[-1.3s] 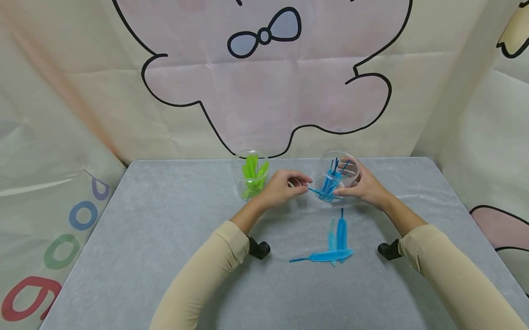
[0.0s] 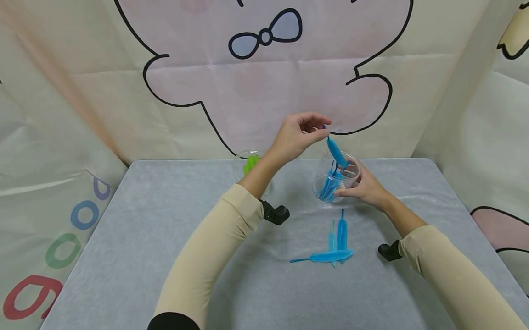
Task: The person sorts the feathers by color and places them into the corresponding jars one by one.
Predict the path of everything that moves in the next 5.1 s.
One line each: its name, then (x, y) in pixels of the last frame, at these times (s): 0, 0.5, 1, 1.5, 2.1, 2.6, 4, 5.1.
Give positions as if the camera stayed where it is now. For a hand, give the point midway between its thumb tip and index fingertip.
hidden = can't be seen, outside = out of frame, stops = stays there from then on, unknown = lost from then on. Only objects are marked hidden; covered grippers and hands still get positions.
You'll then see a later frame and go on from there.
blue feather: (336, 152) (339, 158) (335, 167) (333, 177) hidden hidden hidden hidden
left hand: (334, 128) (341, 136) (341, 147) (342, 159) (340, 158) (330, 185) (318, 258) (318, 258)

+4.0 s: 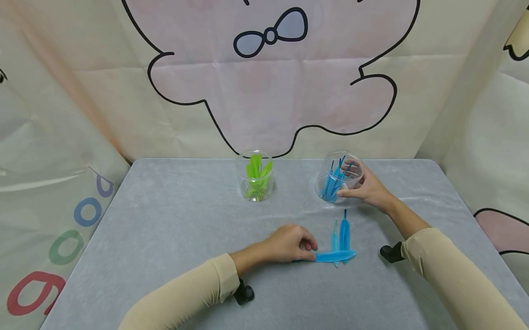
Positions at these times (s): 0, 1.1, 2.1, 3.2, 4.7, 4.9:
blue feather: (331, 257) (332, 257) (336, 242) (340, 167) (342, 163) (343, 164)
left hand: (320, 258) (320, 259) (324, 237) (327, 168) (336, 160) (337, 159)

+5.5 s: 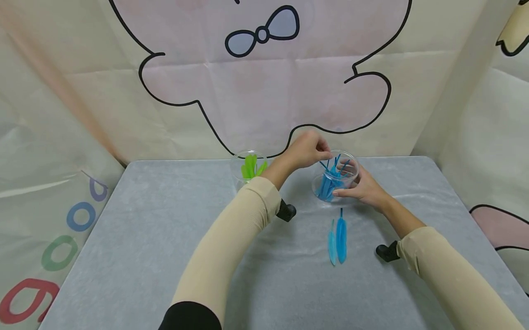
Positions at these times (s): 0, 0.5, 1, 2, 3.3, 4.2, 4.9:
small light blue feather: (332, 246) (332, 246) (332, 246) (332, 246) (343, 243) (346, 241) (348, 233)
left hand: (336, 157) (343, 156) (344, 203) (340, 222) (337, 228) (334, 227) (336, 219)

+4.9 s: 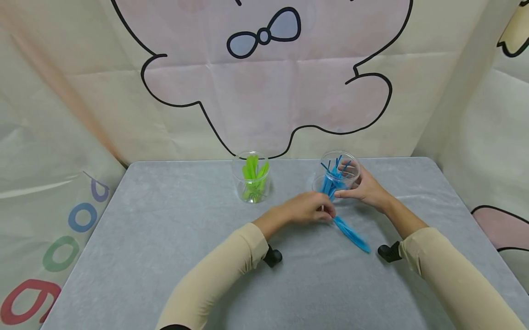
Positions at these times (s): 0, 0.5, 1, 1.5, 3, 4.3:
small light blue feather: (349, 234) (354, 210) (358, 170) (349, 158) (336, 170) hidden
left hand: (337, 220) (340, 201) (339, 170) (332, 154) (337, 161) (334, 199)

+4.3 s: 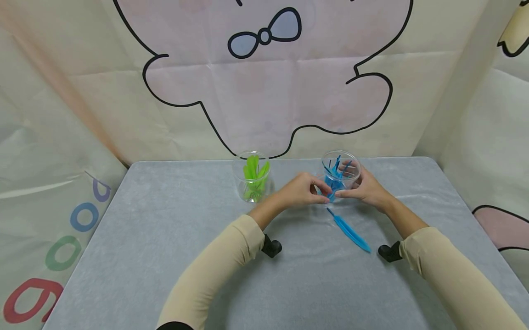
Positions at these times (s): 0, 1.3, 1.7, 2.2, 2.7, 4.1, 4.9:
blue feather: (350, 233) (351, 233) (352, 233) (353, 228) (352, 215) (346, 154) (339, 165)
left hand: (335, 198) (335, 212) (336, 214) (335, 215) (329, 204) (330, 138) (332, 150)

